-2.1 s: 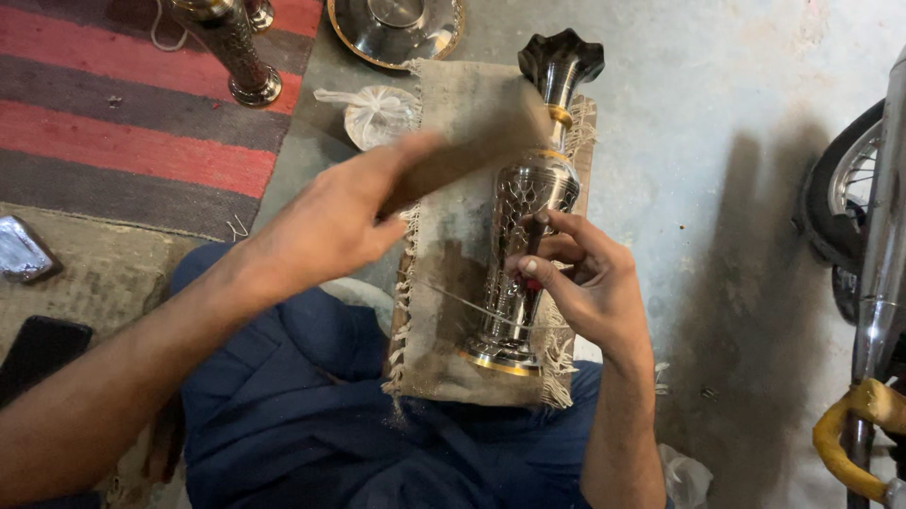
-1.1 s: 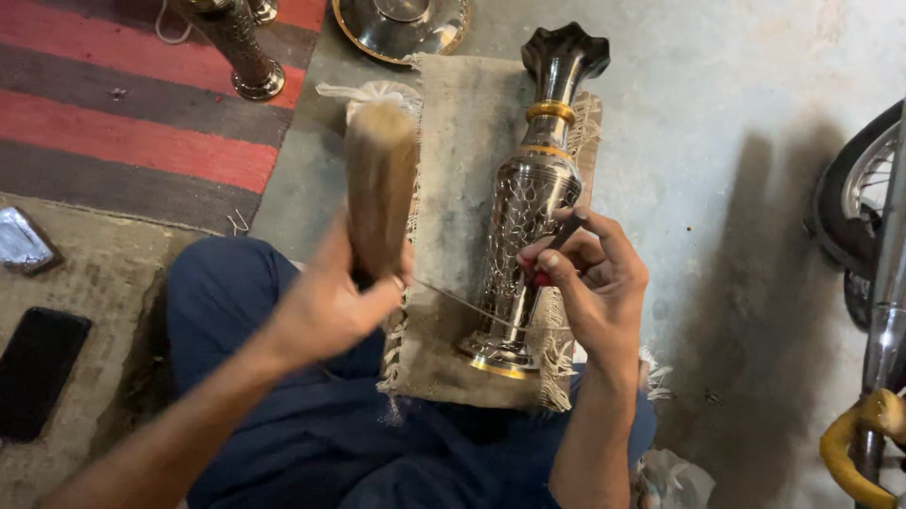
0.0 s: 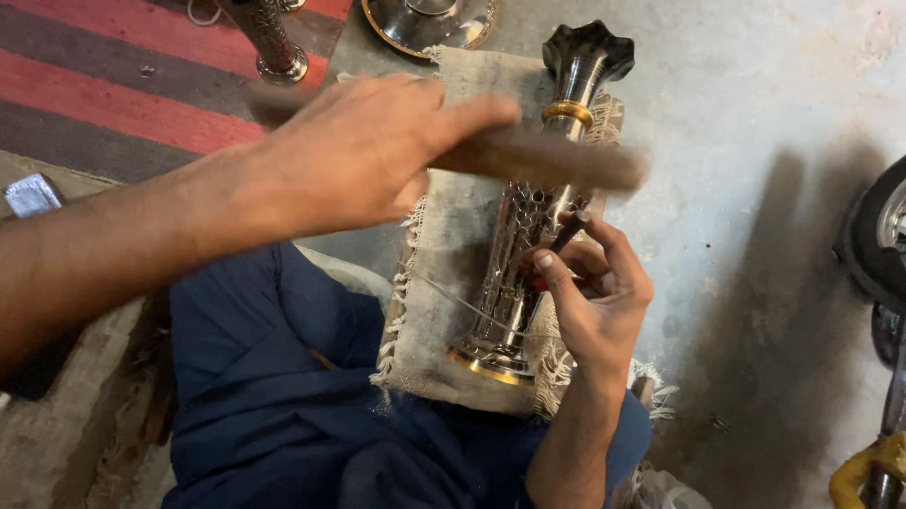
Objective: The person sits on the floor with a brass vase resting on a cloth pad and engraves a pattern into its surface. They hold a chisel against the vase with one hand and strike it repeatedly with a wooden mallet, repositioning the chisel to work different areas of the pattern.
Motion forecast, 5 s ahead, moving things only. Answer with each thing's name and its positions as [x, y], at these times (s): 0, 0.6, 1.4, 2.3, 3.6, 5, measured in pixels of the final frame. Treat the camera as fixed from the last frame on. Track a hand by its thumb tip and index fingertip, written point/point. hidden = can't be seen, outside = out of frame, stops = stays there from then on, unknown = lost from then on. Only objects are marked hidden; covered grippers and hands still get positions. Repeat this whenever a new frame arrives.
wooden mallet stick: [450, 141] [466, 130] [457, 127] [466, 128] [475, 119] [530, 78]
left hand: [421, 172]/[505, 99] [424, 159]/[510, 94] [435, 144]/[535, 91] [454, 200]/[473, 123] [449, 143]/[531, 88] [444, 135]/[520, 84]

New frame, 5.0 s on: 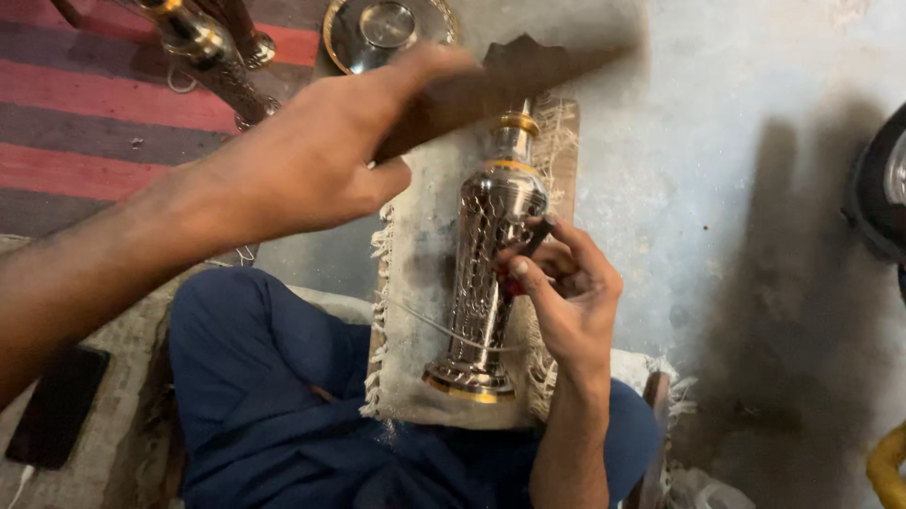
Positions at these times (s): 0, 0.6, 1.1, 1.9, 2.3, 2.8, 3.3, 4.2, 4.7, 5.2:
wooden mallet stick: [446, 109] [314, 319] [295, 410] [295, 410] [312, 402] [324, 261] [310, 229] [323, 230] [320, 202] [330, 222]
small steel chisel: [531, 246] [539, 291] [604, 269] [522, 285] [481, 269] stops
left hand: [384, 171]/[445, 113] [299, 363]/[323, 304] [408, 415]/[416, 361] [427, 399]/[437, 383] [311, 436]/[326, 387] [327, 309]/[333, 253] [310, 278]/[321, 202] [315, 249]/[340, 181] [316, 244]/[339, 171] [323, 242]/[351, 173]
right hand: [520, 261]/[537, 220] [497, 305]/[529, 271] [601, 270]/[606, 259] [516, 307]/[527, 264] [478, 294]/[476, 244] [469, 297]/[474, 250] [467, 291]/[476, 238] [467, 291]/[481, 240] [472, 290]/[483, 241] [475, 289]/[483, 243]

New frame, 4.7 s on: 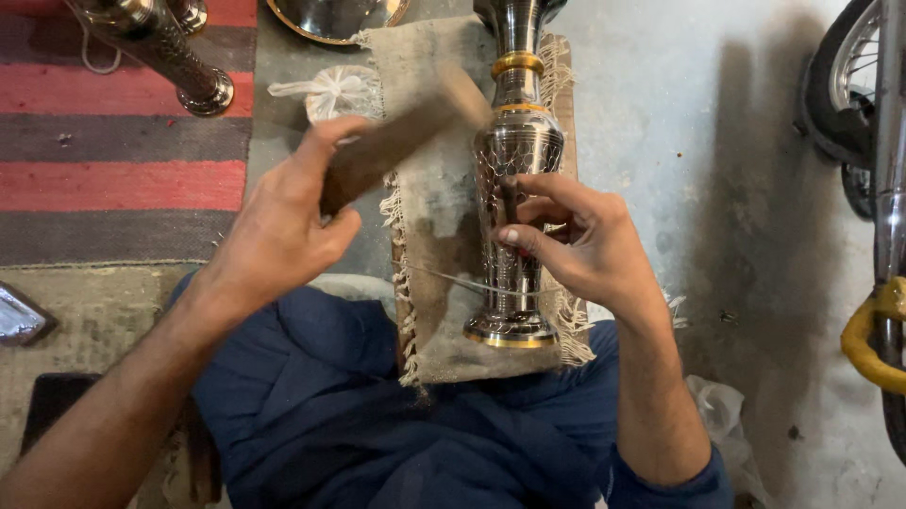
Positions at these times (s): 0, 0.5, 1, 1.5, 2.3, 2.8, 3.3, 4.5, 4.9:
wooden mallet stick: [365, 160] [379, 180] [363, 149] [405, 135] [432, 112] [418, 128] [432, 128] [344, 266] [332, 277]
small steel chisel: [510, 211] [512, 212] [517, 211] [546, 205] [548, 201] [545, 200] [547, 200] [634, 233] [623, 252]
left hand: [349, 210]/[370, 127] [354, 207]/[384, 127] [355, 206]/[380, 116] [410, 215]/[415, 150] [383, 171]/[424, 82] [387, 159]/[444, 81] [397, 160]/[453, 80] [337, 289]/[354, 222] [545, 367]/[554, 351]
right hand: [511, 235]/[515, 185] [512, 234]/[514, 187] [519, 234]/[516, 186] [536, 225]/[546, 177] [537, 219]/[551, 174] [535, 219]/[547, 174] [536, 220]/[547, 173] [626, 236]/[648, 213] [618, 258]/[638, 230]

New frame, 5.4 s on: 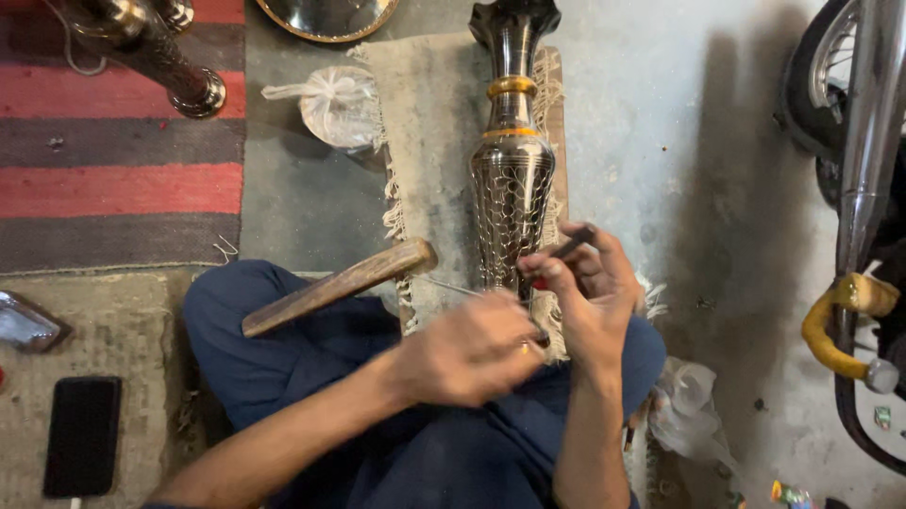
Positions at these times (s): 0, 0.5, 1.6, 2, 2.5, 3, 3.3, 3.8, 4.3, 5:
wooden mallet stick: [341, 286] [362, 254] [394, 175] [397, 162] [459, 152] [405, 142] [383, 165] [337, 288] [336, 292] [369, 254]
small steel chisel: [562, 252] [544, 249] [536, 247] [538, 246] [542, 242] [542, 244] [554, 241] [586, 229] [528, 218] [522, 198]
left hand: [505, 351]/[514, 342] [360, 291]/[359, 243] [399, 181]/[468, 126] [406, 172]/[476, 119] [407, 174]/[483, 117] [414, 153]/[499, 111] [372, 179]/[430, 135] [388, 317]/[397, 262] [480, 344]/[544, 325] [376, 294]/[371, 233]
right hand: [551, 261]/[568, 227] [531, 258]/[554, 223] [527, 254]/[554, 220] [529, 252]/[556, 217] [527, 252]/[550, 219] [529, 250]/[548, 216] [546, 249]/[567, 220] [576, 237]/[593, 203] [532, 231]/[527, 194] [516, 218]/[520, 178]

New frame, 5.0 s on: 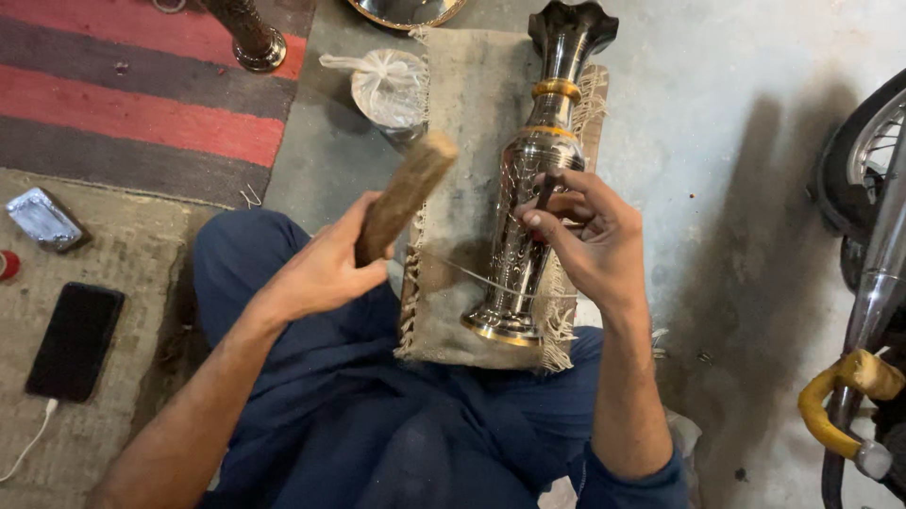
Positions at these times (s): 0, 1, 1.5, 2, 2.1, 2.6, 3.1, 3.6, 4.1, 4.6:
wooden mallet stick: [386, 219] [438, 133] [431, 135] [432, 132] [437, 125] [430, 130] [360, 153] [398, 229] [403, 237] [404, 226]
small steel chisel: [544, 198] [542, 204] [541, 203] [540, 201] [540, 200] [537, 195] [551, 203] [524, 218] [520, 224] [515, 225]
left hand: [384, 261]/[393, 203] [402, 163]/[459, 101] [414, 157]/[468, 90] [416, 151]/[469, 81] [420, 150]/[473, 77] [405, 157]/[463, 98] [409, 206]/[404, 134] [398, 275]/[392, 206] [398, 272]/[392, 191] [396, 253]/[407, 178]
right hand: [534, 217]/[546, 179] [529, 219]/[547, 183] [531, 221]/[546, 185] [536, 218]/[546, 179] [537, 216]/[547, 178] [531, 212]/[546, 174] [553, 221]/[554, 188] [527, 241]/[519, 201] [526, 246]/[512, 212] [523, 247]/[511, 212]

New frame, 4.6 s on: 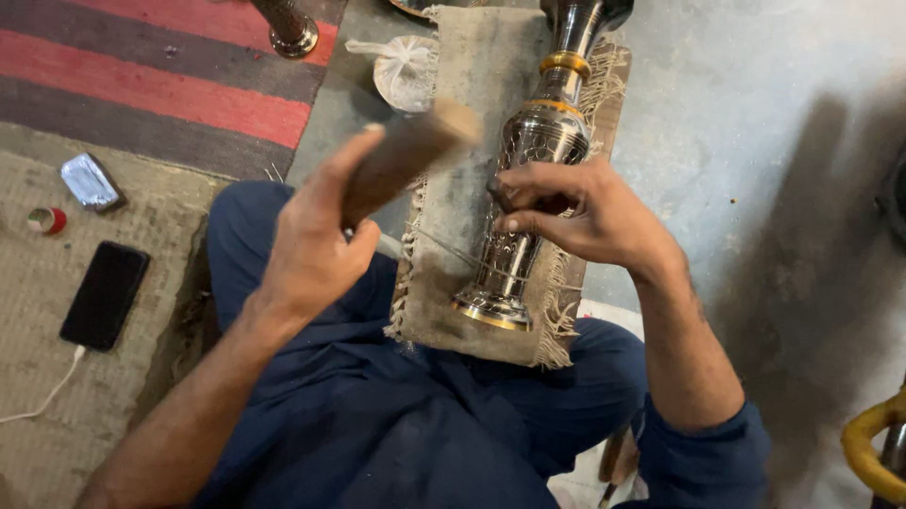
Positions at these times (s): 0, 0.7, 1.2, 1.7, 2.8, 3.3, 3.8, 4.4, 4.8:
wooden mallet stick: [371, 184] [363, 160] [378, 176] [365, 161] [374, 173] [338, 227] [338, 227] [342, 230] [372, 140]
small steel chisel: [501, 199] [502, 192] [504, 191] [507, 187] [513, 195] [645, 264] [618, 294] [538, 225] [540, 223]
left hand: [373, 219]/[377, 134] [371, 218]/[367, 129] [366, 210]/[373, 120] [371, 208]/[383, 123] [359, 209]/[377, 130] [428, 263]/[442, 213] [510, 337]/[519, 334] [345, 256]/[355, 217] [353, 177]/[400, 110]
right hand: [509, 224]/[498, 185] [507, 218]/[503, 178] [507, 213]/[502, 174] [511, 212]/[503, 171] [526, 210]/[521, 174] [645, 262]/[659, 250] [606, 292]/[636, 277] [524, 227]/[560, 200] [523, 227]/[561, 204]

